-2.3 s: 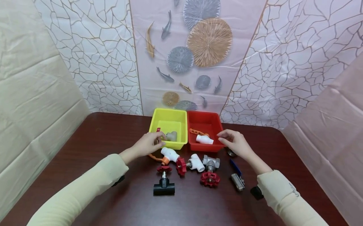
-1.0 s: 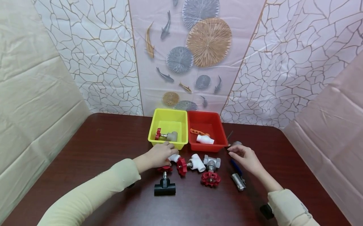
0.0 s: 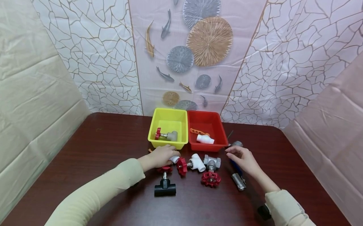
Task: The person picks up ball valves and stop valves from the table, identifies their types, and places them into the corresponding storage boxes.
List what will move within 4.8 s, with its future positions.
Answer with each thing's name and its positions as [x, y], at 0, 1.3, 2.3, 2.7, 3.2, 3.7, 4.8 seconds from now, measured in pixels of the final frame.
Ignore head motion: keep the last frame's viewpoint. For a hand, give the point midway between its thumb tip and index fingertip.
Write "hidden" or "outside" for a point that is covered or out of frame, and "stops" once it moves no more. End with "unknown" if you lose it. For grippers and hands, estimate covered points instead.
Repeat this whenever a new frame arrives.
white ball valve with orange lever: [172, 158] [163, 158] [165, 154] [176, 146] [187, 138] [199, 129] [209, 123]
left hand: [180, 159] [171, 160] [172, 155] [183, 147] [195, 140] [205, 131] [219, 125]
right hand: [229, 152] [229, 151] [231, 137] [228, 137] stops

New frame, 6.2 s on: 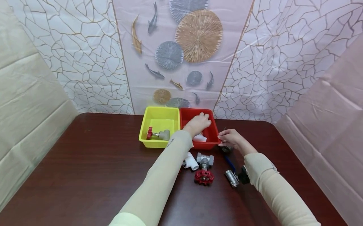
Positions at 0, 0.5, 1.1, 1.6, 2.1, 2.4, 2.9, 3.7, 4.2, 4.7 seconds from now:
white ball valve with orange lever: [200, 121] [200, 120] [196, 123] [196, 122] [196, 123] [196, 123] [191, 124] stops
left hand: [210, 128] [206, 127] [198, 130] [197, 130] [197, 129] [197, 130] [198, 133] [187, 133] [175, 137] [162, 146]
right hand: [221, 136] [221, 136] [220, 136] [221, 136] [221, 136] [221, 136] [221, 136] [221, 135] [217, 133] [191, 149]

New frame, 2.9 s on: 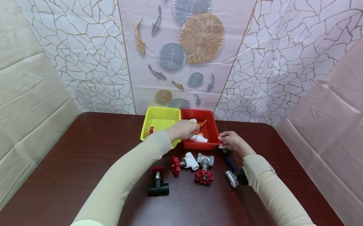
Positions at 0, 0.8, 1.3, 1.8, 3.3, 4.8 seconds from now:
black stop valve with red handwheel: [158, 183] [158, 183] [158, 183] [158, 183] [155, 183] [162, 169]
left hand: [199, 133] [188, 133] [177, 137] [164, 146] [133, 157] [140, 153]
right hand: [221, 137] [222, 136] [217, 134] [193, 149] [155, 191] [159, 173]

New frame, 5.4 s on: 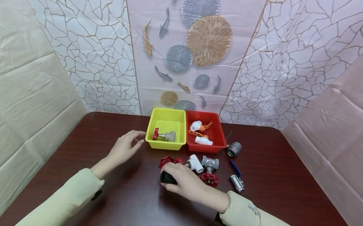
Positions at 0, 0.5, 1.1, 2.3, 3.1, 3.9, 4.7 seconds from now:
black stop valve with red handwheel: [168, 174] [167, 171] [168, 174] [170, 156] [168, 132] [169, 122] [165, 121]
left hand: [150, 138] [151, 127] stops
right hand: [165, 178] [163, 177] [165, 181] [169, 164] [166, 138] [168, 128] [167, 127]

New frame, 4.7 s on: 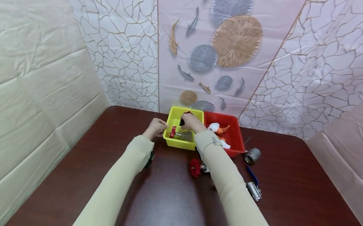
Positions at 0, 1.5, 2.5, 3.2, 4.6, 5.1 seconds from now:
black stop valve with red handwheel: [184, 120] [178, 125] [179, 128] [180, 128] [183, 127] [183, 127]
right hand: [185, 126] [180, 132] [181, 131] [183, 134] [204, 142] [225, 148]

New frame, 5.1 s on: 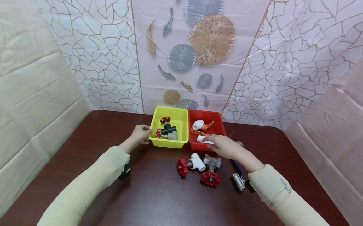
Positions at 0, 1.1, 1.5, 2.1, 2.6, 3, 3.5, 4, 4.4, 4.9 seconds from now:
left hand: [156, 129] [168, 150] [182, 155] [205, 158] [204, 164] [203, 164] [202, 164] [200, 165] [198, 168] [198, 171]
right hand: [208, 144] [233, 152] [238, 153] [240, 159] [239, 159] [237, 159] [235, 158] stops

